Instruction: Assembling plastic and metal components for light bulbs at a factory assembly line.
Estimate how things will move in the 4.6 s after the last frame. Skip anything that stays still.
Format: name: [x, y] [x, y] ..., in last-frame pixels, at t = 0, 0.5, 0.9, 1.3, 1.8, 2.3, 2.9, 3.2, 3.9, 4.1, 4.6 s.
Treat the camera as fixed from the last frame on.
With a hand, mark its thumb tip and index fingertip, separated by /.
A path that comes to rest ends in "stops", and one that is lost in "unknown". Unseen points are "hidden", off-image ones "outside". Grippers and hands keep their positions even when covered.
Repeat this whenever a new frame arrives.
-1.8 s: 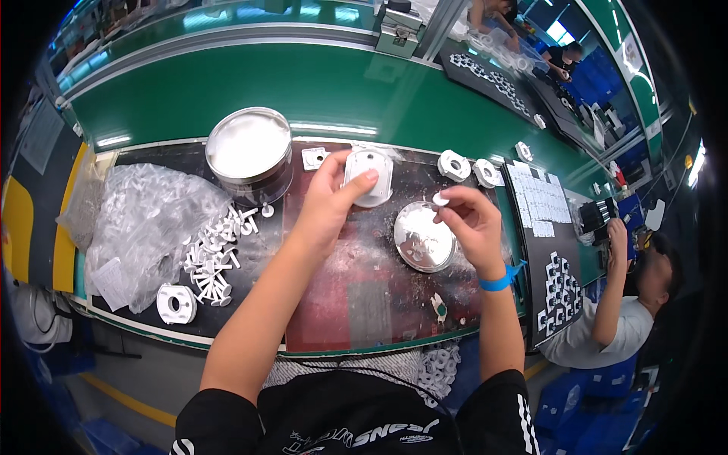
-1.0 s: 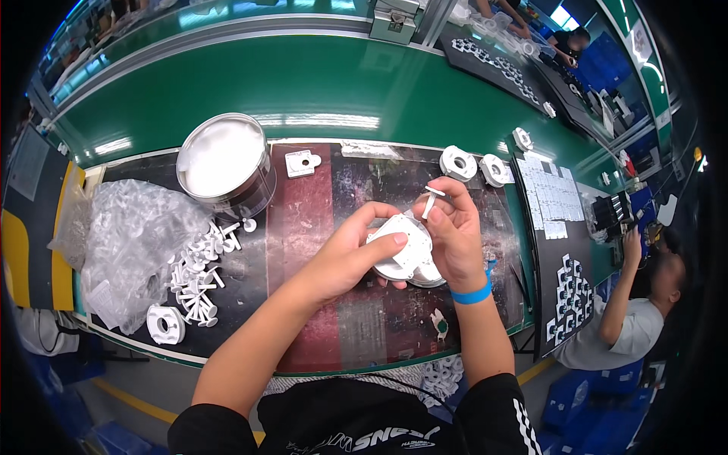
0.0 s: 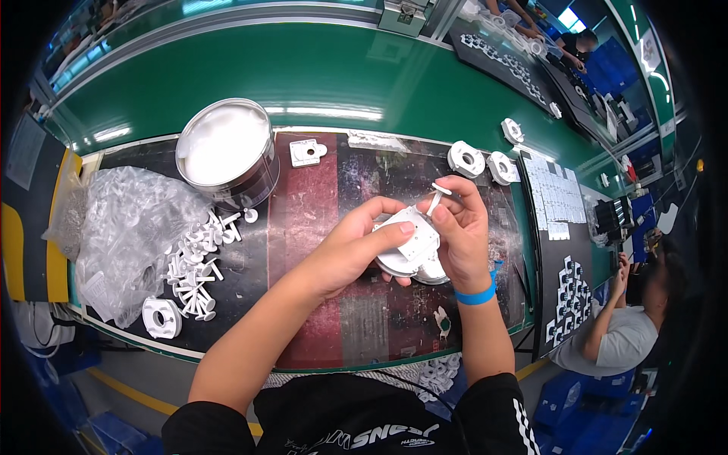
white round housing with metal plate: [406, 241] [402, 238] [379, 207] [364, 115] [326, 95] [282, 91] stops
white plastic pin: [437, 197] [424, 214] [410, 199] [405, 104] hidden hidden hidden hidden hidden hidden hidden
white round plastic housing: [512, 131] [512, 131] [512, 131] [512, 131] [512, 131] [548, 150] [509, 253] [456, 266] [405, 272] [376, 267] [365, 230]
square metal LED plate: hidden hidden hidden hidden hidden hidden hidden hidden [481, 251] [401, 214] [396, 210]
left hand: [410, 219]/[412, 217] [408, 219]/[412, 216] [397, 208]/[394, 182] [396, 111]/[379, 107] [371, 76]/[366, 69] [428, 115]/[454, 118] [370, 148]/[380, 160] [319, 160]/[349, 170] [340, 200]/[375, 199] [337, 197]/[373, 194] [343, 209]/[362, 199]
right hand: [436, 212]/[438, 183] [435, 223]/[428, 208] [462, 186]/[462, 168] [475, 187]/[475, 175] [462, 195]/[469, 181] [441, 210]/[452, 195] [506, 225]/[511, 217] [554, 318]/[566, 315] [481, 263]/[492, 251] [407, 225]/[412, 203] [391, 236]/[404, 178]

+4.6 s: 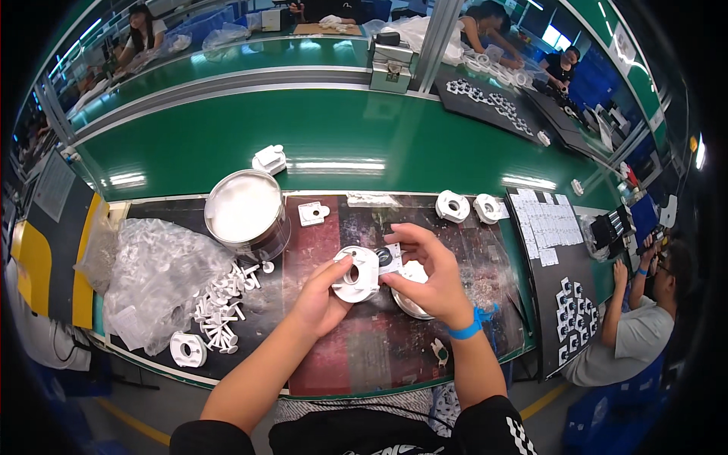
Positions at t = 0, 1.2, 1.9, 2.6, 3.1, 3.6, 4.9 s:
white round plastic housing: [356, 274] [354, 269] [351, 270] [350, 270] [354, 272] [353, 272] [384, 396]
square metal LED plate: [388, 258] [375, 272] [368, 274] [364, 274] [361, 274] [362, 274] [381, 393]
left hand: [345, 260]/[361, 251] [376, 278]/[366, 251] [376, 276]/[362, 255] [369, 268]/[361, 253] [366, 268]/[364, 254] [363, 265]/[366, 252] [386, 415]/[416, 383]
right hand: [386, 280]/[392, 231] [381, 287]/[378, 253] [377, 288]/[374, 258] [372, 289]/[378, 258] [373, 290]/[378, 261] [373, 289]/[377, 261] [281, 281]/[268, 263]

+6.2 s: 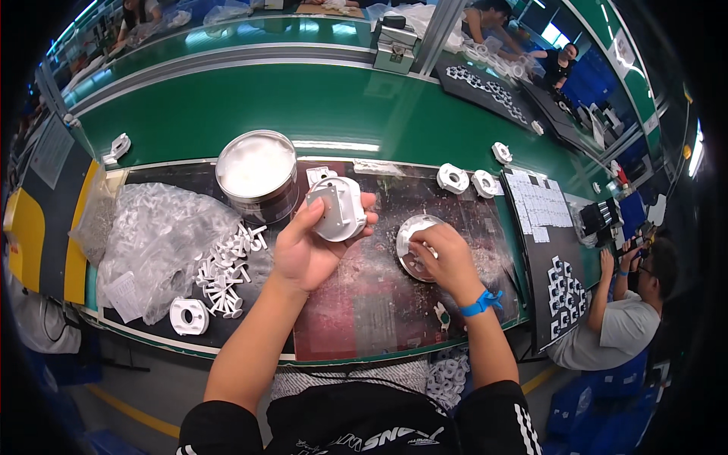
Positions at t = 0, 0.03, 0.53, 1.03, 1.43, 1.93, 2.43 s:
white round plastic housing: [338, 211] [336, 208] [362, 228] [390, 259] [388, 257] [388, 264] [389, 267]
square metal LED plate: [327, 214] [325, 210] [360, 231] [397, 257] stops
white plastic pin: [412, 240] [411, 240] [418, 199] [408, 209] [404, 215] [407, 221] [407, 223]
right hand: [419, 246]/[420, 240] [419, 246]/[420, 241] [425, 205]/[419, 182] [412, 218]/[409, 199] [407, 223]/[403, 205] [405, 232]/[410, 215] [406, 238]/[409, 220]

